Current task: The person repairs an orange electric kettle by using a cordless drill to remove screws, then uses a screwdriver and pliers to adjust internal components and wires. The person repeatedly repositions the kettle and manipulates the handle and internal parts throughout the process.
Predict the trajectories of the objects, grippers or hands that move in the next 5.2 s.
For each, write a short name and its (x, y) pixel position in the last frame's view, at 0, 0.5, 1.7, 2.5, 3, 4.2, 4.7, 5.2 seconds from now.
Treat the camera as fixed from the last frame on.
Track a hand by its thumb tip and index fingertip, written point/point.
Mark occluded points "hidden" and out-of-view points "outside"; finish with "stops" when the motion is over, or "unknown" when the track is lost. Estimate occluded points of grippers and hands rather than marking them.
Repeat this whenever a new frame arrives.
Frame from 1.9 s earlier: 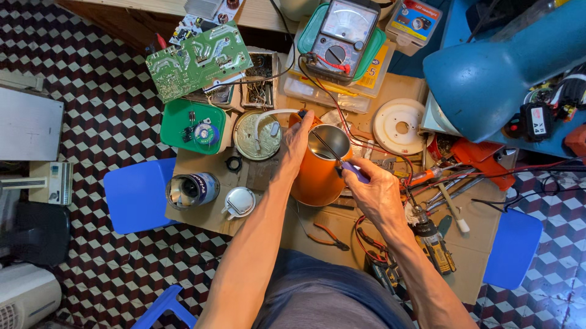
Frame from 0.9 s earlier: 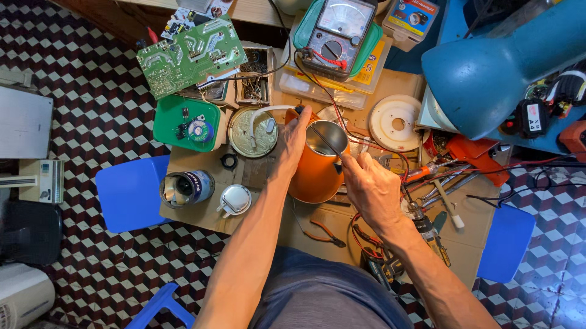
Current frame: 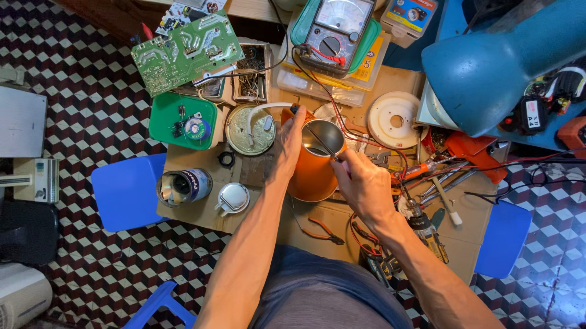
orange electric kettle: (314, 162) (315, 163) (306, 177) (312, 183) (314, 183) (295, 180) (303, 169) (301, 170)
purple-handled screwdriver: (332, 155) (330, 157) (366, 223) hidden hidden (378, 261) (378, 261) (375, 219)
left hand: (301, 109)/(309, 124) (299, 111)/(307, 123) (266, 161)/(277, 149) (311, 190)/(309, 179) (301, 177)/(300, 190) (264, 198)/(267, 209) (298, 207)/(299, 204) (319, 199)/(323, 189)
right hand: (333, 164)/(340, 159) (334, 160)/(339, 167) (362, 226)/(365, 212) (347, 203)/(349, 180) (349, 200)/(350, 180) (321, 173)/(311, 154) (364, 159)/(365, 143) (372, 232)/(383, 226)

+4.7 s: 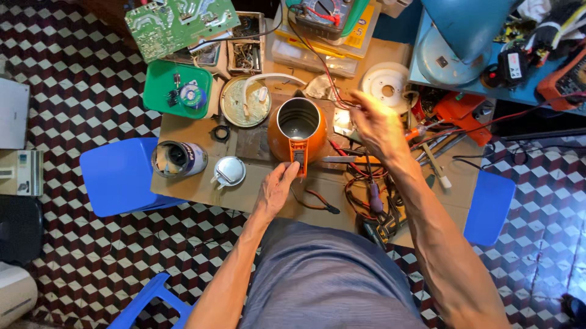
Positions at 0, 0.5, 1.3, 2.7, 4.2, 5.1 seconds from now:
purple-handled screwdriver: (374, 190) (367, 186) (371, 192) (363, 178) (399, 149) (399, 144)
left hand: (294, 167)/(295, 168) (314, 157)/(317, 150) (311, 177)/(312, 170) (323, 169)/(321, 159) (330, 136)/(337, 147) (337, 136)/(342, 146)
right hand: (355, 111)/(355, 97) (364, 202)/(374, 196) (341, 185)/(346, 181) (360, 185)/(368, 185) (400, 144)/(419, 136) (398, 142)/(410, 131)

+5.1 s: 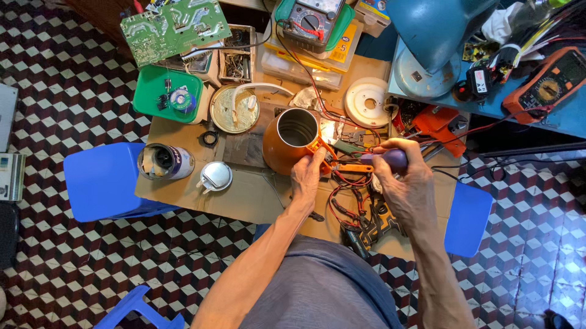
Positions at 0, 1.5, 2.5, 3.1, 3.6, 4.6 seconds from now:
orange electric kettle: (293, 142) (299, 140) (290, 145) (301, 150) (312, 155) (307, 152)
purple-handled screwdriver: (377, 159) (377, 171) (364, 177) hidden hidden (383, 194)
left hand: (321, 151)/(326, 161) (325, 158)/(326, 161) (319, 162)/(322, 167) (329, 188)/(327, 177) (354, 191)/(365, 184) (350, 193)/(352, 184)
right hand: (375, 158)/(386, 147) (389, 184)/(393, 170) (382, 182)/(387, 172) (393, 187)/(403, 180) (389, 197)/(401, 186) (372, 187)/(385, 178)

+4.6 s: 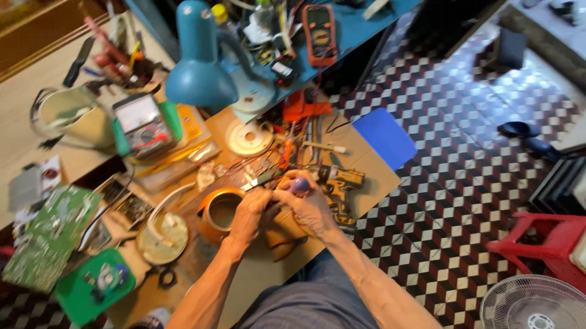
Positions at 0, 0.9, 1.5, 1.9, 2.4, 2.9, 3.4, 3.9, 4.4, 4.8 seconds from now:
orange electric kettle: (223, 214) (217, 217) (208, 215) (207, 214) (206, 214) (206, 214) (208, 213) (223, 214) stops
purple-handled screwdriver: (297, 187) (292, 181) (245, 162) (265, 159) (283, 176) (268, 160) (256, 171) (262, 171) (263, 171) (257, 172)
left hand: (280, 208)/(274, 201) (262, 199)/(251, 189) (252, 191)/(247, 188) (257, 201)/(245, 191) (254, 201)/(238, 191) (251, 204)/(234, 193) (243, 203)/(235, 193) (241, 204)/(236, 196) (240, 205)/(234, 198) (235, 203)/(230, 199)
right hand: (277, 195)/(283, 179) (267, 189)/(269, 187) (244, 184)/(246, 179) (252, 185)/(254, 179) (260, 190)/(258, 183) (271, 181)/(267, 184) (261, 191)/(258, 191) (262, 191)/(265, 194) (259, 191)/(263, 193) (254, 193)/(257, 194)

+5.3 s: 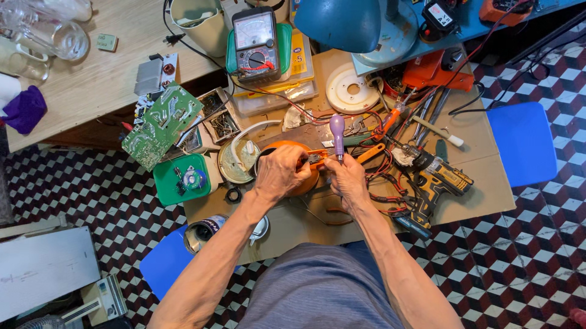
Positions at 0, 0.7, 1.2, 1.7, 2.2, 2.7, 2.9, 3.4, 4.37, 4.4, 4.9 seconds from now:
purple-handled screwdriver: (338, 139) (358, 134) (379, 152) (375, 153) (374, 153) (351, 152) (345, 144) (359, 157) (394, 155) (397, 151) (345, 163)
left hand: (306, 163)/(303, 156) (314, 168)/(312, 152) (313, 168)/(309, 153) (312, 166)/(309, 154) (312, 167)/(309, 153) (312, 166)/(308, 153) (318, 168)/(315, 151) (335, 168)/(331, 159) (339, 173)/(329, 164) (339, 173)/(330, 163) (316, 175)/(311, 156)
right hand: (327, 159)/(328, 161) (350, 156)/(345, 159) (348, 154)/(345, 149) (344, 152)/(346, 146) (344, 153)/(344, 149) (332, 160)/(328, 150) (332, 157)/(329, 150) (337, 159)/(353, 139) (360, 167)/(363, 169) (358, 165)/(360, 167) (363, 164)/(366, 166)

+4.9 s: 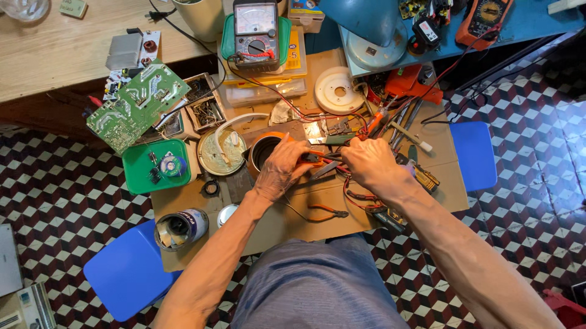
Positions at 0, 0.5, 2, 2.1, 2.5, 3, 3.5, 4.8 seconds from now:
purple-handled screwdriver: (337, 158) (342, 161) (339, 189) (338, 189) (337, 187) (336, 188) (335, 189) (358, 188)
left hand: (312, 168)/(308, 148) (308, 165)/(311, 152) (315, 160)/(313, 156) (317, 161)/(315, 156) (329, 157)/(325, 140) (327, 158)/(329, 148) (328, 158)/(328, 150) (345, 168)/(342, 153)
right hand: (354, 159)/(357, 161) (332, 164)/(331, 162) (330, 161)/(328, 164) (330, 161)/(329, 164) (334, 160)/(334, 160) (335, 161)/(334, 161) (333, 161)/(333, 163) (346, 165)/(346, 170)

